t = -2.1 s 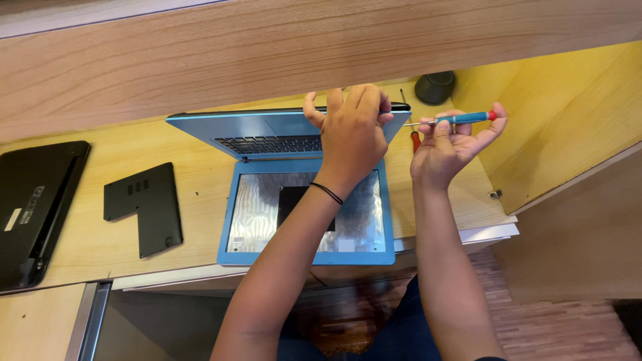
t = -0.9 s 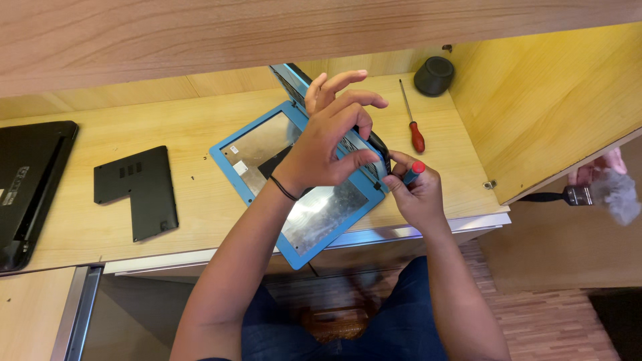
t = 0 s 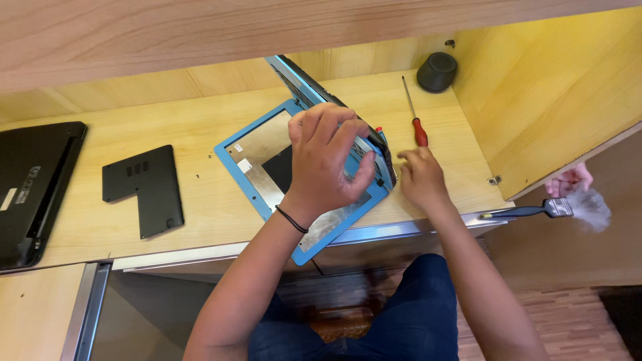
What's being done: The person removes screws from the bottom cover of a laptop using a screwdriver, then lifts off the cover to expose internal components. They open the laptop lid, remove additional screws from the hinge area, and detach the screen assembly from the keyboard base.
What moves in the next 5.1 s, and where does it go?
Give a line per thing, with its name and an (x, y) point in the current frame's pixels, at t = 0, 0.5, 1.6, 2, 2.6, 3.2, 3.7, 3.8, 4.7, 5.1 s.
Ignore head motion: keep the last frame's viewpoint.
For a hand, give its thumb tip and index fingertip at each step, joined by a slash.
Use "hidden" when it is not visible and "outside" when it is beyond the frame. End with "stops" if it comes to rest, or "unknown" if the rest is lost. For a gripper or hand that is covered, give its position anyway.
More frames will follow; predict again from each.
blue and black laptop: (304, 160) (291, 161) (302, 160) (313, 159) (325, 158) (314, 149) (313, 150) (310, 150) (323, 150) (325, 147)
small blue screwdriver with red cap: (380, 133) (380, 133) (380, 133) (380, 133) (380, 133) (366, 133) (394, 153) (416, 156) (452, 202) (454, 194)
black-handled brush with grey bristles: (554, 209) (521, 211) (443, 177) (456, 168) (455, 145) stops
left hand: (369, 156)/(365, 137) (385, 156)/(363, 141) (387, 151)/(364, 136) (390, 149)/(364, 134) (375, 165)/(349, 149) (348, 192)/(322, 176) (346, 183)/(324, 168) (347, 181)/(323, 167) (341, 188)/(318, 173) (345, 183)/(321, 169)
right hand: (403, 167)/(398, 155) (471, 202)/(473, 204) (393, 202)/(400, 207) (424, 199)/(428, 193) (403, 137)/(401, 130) (362, 156)/(347, 138) (387, 149)/(383, 128) (416, 147)/(414, 129) (414, 225)/(410, 213) (418, 218)/(411, 207)

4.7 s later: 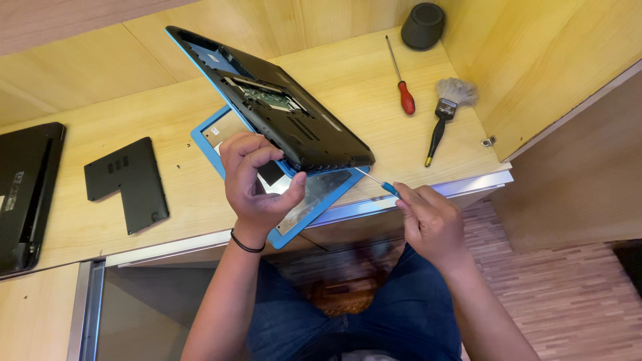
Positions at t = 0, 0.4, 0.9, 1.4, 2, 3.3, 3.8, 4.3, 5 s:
blue and black laptop: (281, 130) (282, 127) (288, 126) (274, 130) (275, 154) (287, 162) (254, 172) (281, 151) (281, 165)
small blue screwdriver with red cap: (388, 187) (392, 177) (417, 157) hidden (287, 188) (171, 165) (174, 163) outside (179, 168)
left hand: (305, 170)/(280, 157) (308, 166)/(283, 152) (323, 166)/(294, 155) (313, 168)/(306, 155) (338, 161)/(356, 155) (211, 163)/(201, 158) (181, 178)/(203, 151) (233, 171)/(238, 150) (215, 172)/(232, 150)
right hand: (397, 201)/(393, 188) (402, 193)/(394, 182) (425, 182)/(412, 173) (346, 176)/(347, 140) (379, 154)/(380, 135) (372, 144)/(329, 136) (356, 124)/(332, 139) (286, 179)/(265, 172) (362, 128)/(340, 143)

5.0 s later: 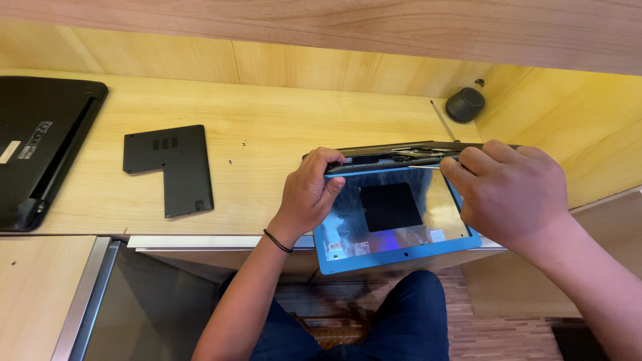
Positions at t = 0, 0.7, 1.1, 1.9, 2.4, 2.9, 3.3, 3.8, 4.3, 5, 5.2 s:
blue and black laptop: (399, 186) (399, 173) (400, 167) (402, 162) (400, 166) (403, 169) (401, 168) (397, 174) (395, 176) (368, 197) (365, 197)
small blue screwdriver with red cap: (431, 167) (416, 165) (427, 184) (427, 197) (432, 213) (425, 201) (433, 212) (477, 174) (472, 188) (462, 242) (459, 246)
left hand: (342, 177)/(343, 161) (342, 179)/(344, 164) (374, 212)/(354, 200) (378, 210)/(357, 206) (385, 209)/(374, 206) (396, 203)/(379, 198) (395, 198)/(380, 193) (379, 218)/(364, 215) (380, 205)/(378, 200) (462, 271)/(460, 278) (459, 271)/(458, 281)
right hand: (490, 174)/(465, 180) (457, 168)/(448, 195) (457, 194)/(440, 184) (458, 210)/(440, 203) (418, 189)/(413, 186) (412, 187)/(414, 177) (412, 201)/(414, 189) (489, 149)/(497, 137) (461, 175)/(471, 159) (448, 226)/(460, 203) (445, 230)/(456, 205)

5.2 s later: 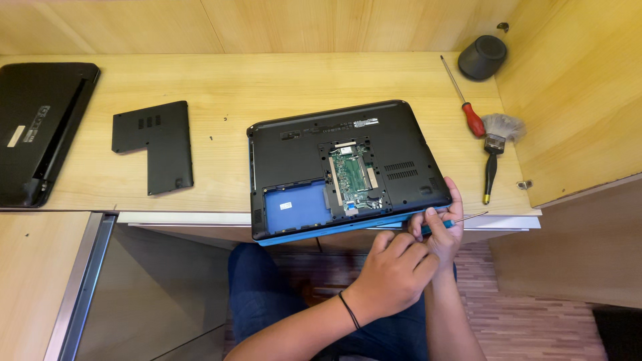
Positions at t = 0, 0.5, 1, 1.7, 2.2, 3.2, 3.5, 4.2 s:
left hand: (425, 255)/(424, 265) (335, 234)/(338, 215) (352, 225)/(344, 213) (371, 217)/(380, 205) (414, 219)/(431, 195) (428, 207)/(439, 197) (424, 207)/(433, 200) (340, 225)/(338, 211)
right hand: (429, 207)/(447, 178) (425, 214)/(443, 188) (425, 213)/(443, 188) (422, 214)/(442, 188) (414, 223)/(437, 197) (429, 203)/(439, 194) (427, 200)/(438, 189) (419, 213)/(438, 191)

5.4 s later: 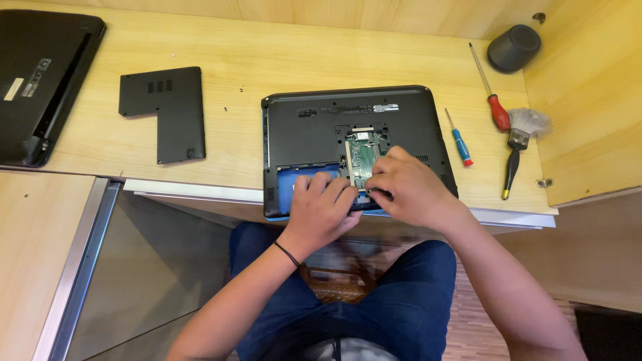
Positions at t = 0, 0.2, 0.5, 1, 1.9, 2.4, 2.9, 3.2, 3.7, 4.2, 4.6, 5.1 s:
blue and black laptop: (356, 152) (352, 154) (346, 153) (341, 149) (348, 151) (348, 150) (356, 160) (359, 161) (372, 160) (396, 156) (389, 155) (379, 154)
left hand: (354, 207)/(353, 194) (352, 206)/(348, 197) (345, 206)/(336, 212) (342, 204)/(332, 213) (351, 199)/(350, 202) (340, 212)/(332, 208) (375, 217)/(370, 221) (379, 219)/(372, 221) (390, 214)/(377, 216) (401, 207)/(392, 201) (403, 205)/(391, 207) (396, 202)/(387, 211)
right hand: (375, 193)/(371, 191) (366, 193)/(367, 192) (361, 191)/(367, 187) (359, 190)/(365, 186) (378, 208)/(371, 199) (366, 199)/(368, 195) (438, 201)/(429, 195) (405, 215)/(406, 207) (395, 211)/(414, 196) (404, 199)/(416, 185) (406, 200)/(413, 185) (407, 201)/(410, 190)

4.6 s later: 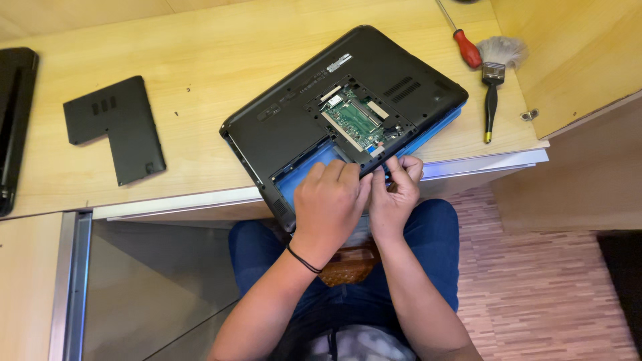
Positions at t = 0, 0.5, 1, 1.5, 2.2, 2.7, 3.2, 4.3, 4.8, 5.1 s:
blue and black laptop: (343, 122) (332, 124) (332, 124) (330, 126) (327, 130) (328, 129) (324, 133) (273, 121) stops
small blue screwdriver with red cap: (426, 88) (426, 88) (426, 88) (426, 88) (426, 88) (426, 88) (426, 88) (426, 88) (430, 82) (419, 108)
left hand: (366, 174)/(351, 178) (355, 172)/(347, 184) (355, 173)/(347, 182) (362, 176)/(350, 184) (355, 183)/(347, 189) (351, 183)/(343, 187) (341, 191)/(336, 191) (326, 190)/(326, 170) (318, 199)/(311, 151) (312, 201)/(312, 145)
right hand: (376, 166)/(379, 149) (377, 167)/(377, 155) (375, 166)/(375, 153) (377, 170)/(375, 157) (373, 168)/(376, 163) (371, 177)/(372, 169) (375, 189)/(370, 178) (362, 195)/(365, 181) (433, 91)/(432, 77) (427, 118)/(417, 103)

